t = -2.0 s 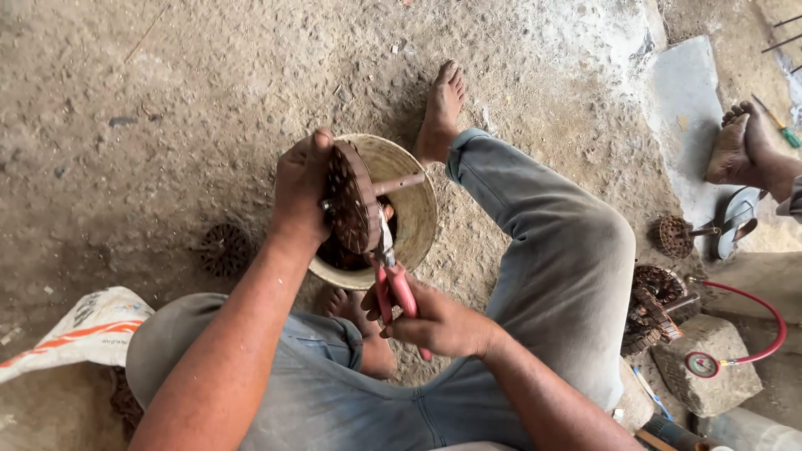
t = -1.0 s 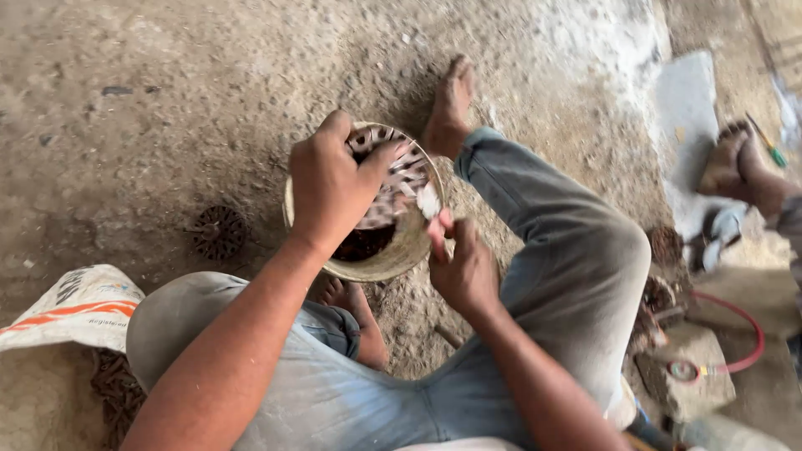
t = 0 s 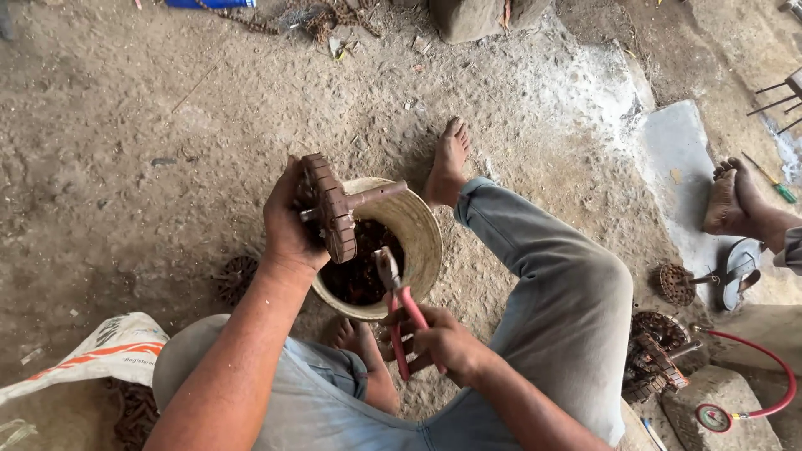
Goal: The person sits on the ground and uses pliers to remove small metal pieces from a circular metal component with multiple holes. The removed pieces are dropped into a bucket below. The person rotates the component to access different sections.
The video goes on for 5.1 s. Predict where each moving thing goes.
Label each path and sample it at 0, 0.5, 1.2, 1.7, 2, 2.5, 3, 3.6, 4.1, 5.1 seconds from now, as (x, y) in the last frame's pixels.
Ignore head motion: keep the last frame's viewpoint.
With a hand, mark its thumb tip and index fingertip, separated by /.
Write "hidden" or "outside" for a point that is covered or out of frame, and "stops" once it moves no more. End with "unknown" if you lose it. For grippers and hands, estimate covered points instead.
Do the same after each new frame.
rusty slotted metal disc with shaft: (328, 208) (333, 218) (333, 233) (358, 225) (367, 222) (368, 215) (311, 221) (298, 251) (314, 256) (346, 252)
red-handled pliers: (400, 301) (405, 280) (404, 287) (421, 277) (428, 281) (433, 253) (418, 291) (370, 360) (376, 346) (391, 320)
left hand: (293, 157)/(313, 174) (297, 170)/(323, 181) (308, 170)/(346, 193) (335, 169)/(363, 186) (346, 172)/(353, 191) (367, 177)/(348, 195) (251, 157)/(312, 194) (251, 174)/(312, 206) (281, 189)/(318, 205) (309, 171)/(313, 208)
right hand: (417, 344)/(387, 310) (429, 346)/(385, 297) (432, 341)/(403, 289) (442, 313)/(425, 269) (426, 311)/(432, 289) (439, 265)/(455, 252) (416, 344)/(403, 322) (406, 385)/(385, 401) (379, 388)/(371, 389) (394, 368)/(381, 333)

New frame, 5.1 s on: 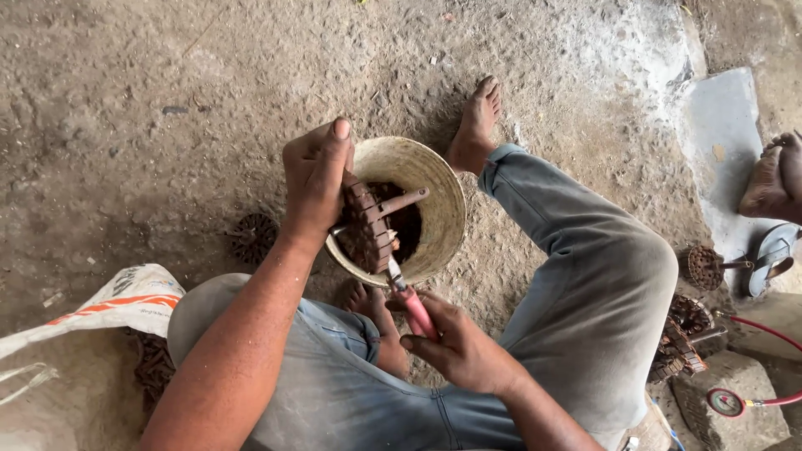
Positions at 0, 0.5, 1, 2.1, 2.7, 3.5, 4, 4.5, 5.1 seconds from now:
rusty slotted metal disc with shaft: (366, 223) (340, 208) (313, 213) (314, 226) (239, 238) stops
red-handled pliers: (407, 296) (407, 300) (425, 275) (389, 304) (445, 260) (532, 231) hidden hidden (561, 263)
left hand: (333, 133)/(334, 173) (275, 108)/(330, 156) (244, 100)/(309, 150) (259, 101)/(319, 153) (204, 147)/(192, 175) (267, 133)/(252, 150) (401, 151)/(382, 157) unknown
right hand: (408, 344)/(396, 308) (437, 340)/(424, 362) (429, 331)/(407, 300) (407, 344)/(400, 335) (419, 334)/(411, 322) (507, 285)/(500, 273) unknown

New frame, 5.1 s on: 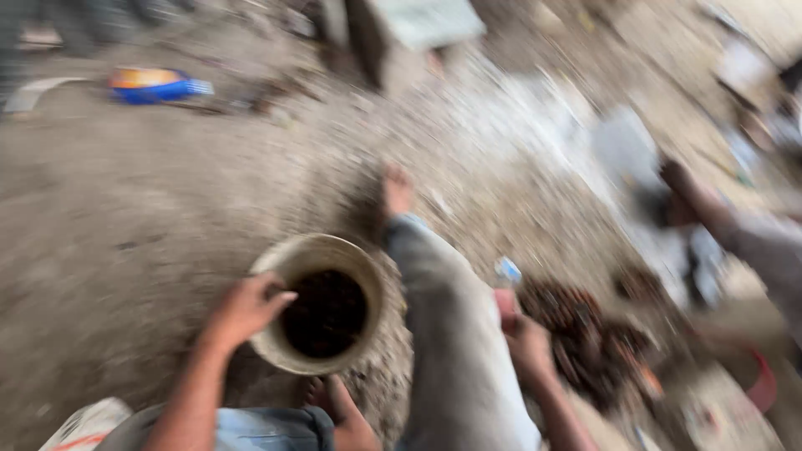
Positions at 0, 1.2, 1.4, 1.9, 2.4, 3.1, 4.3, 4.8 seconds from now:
red-handled pliers: (506, 304) hidden hidden hidden (385, 396) (385, 396) hidden (682, 176)
copper-wound metal disc with shaft: hidden (529, 318) (520, 321) (529, 280) (434, 269) (312, 277) (174, 247) (202, 239)
left hand: (292, 293)/(279, 284) (277, 287)/(262, 276) (280, 287)/(264, 269) (294, 273)/(285, 257) (309, 299)/(344, 274) (284, 264)/(301, 250) (145, 257)/(165, 226) (172, 237)/(178, 208)
right hand: (499, 317)/(499, 309) (498, 337)/(518, 313) (514, 327)/(517, 312) (541, 286)/(540, 289) (480, 284)/(463, 263) (377, 287)/(379, 271) (608, 195)/(608, 197) (648, 200)/(641, 205)

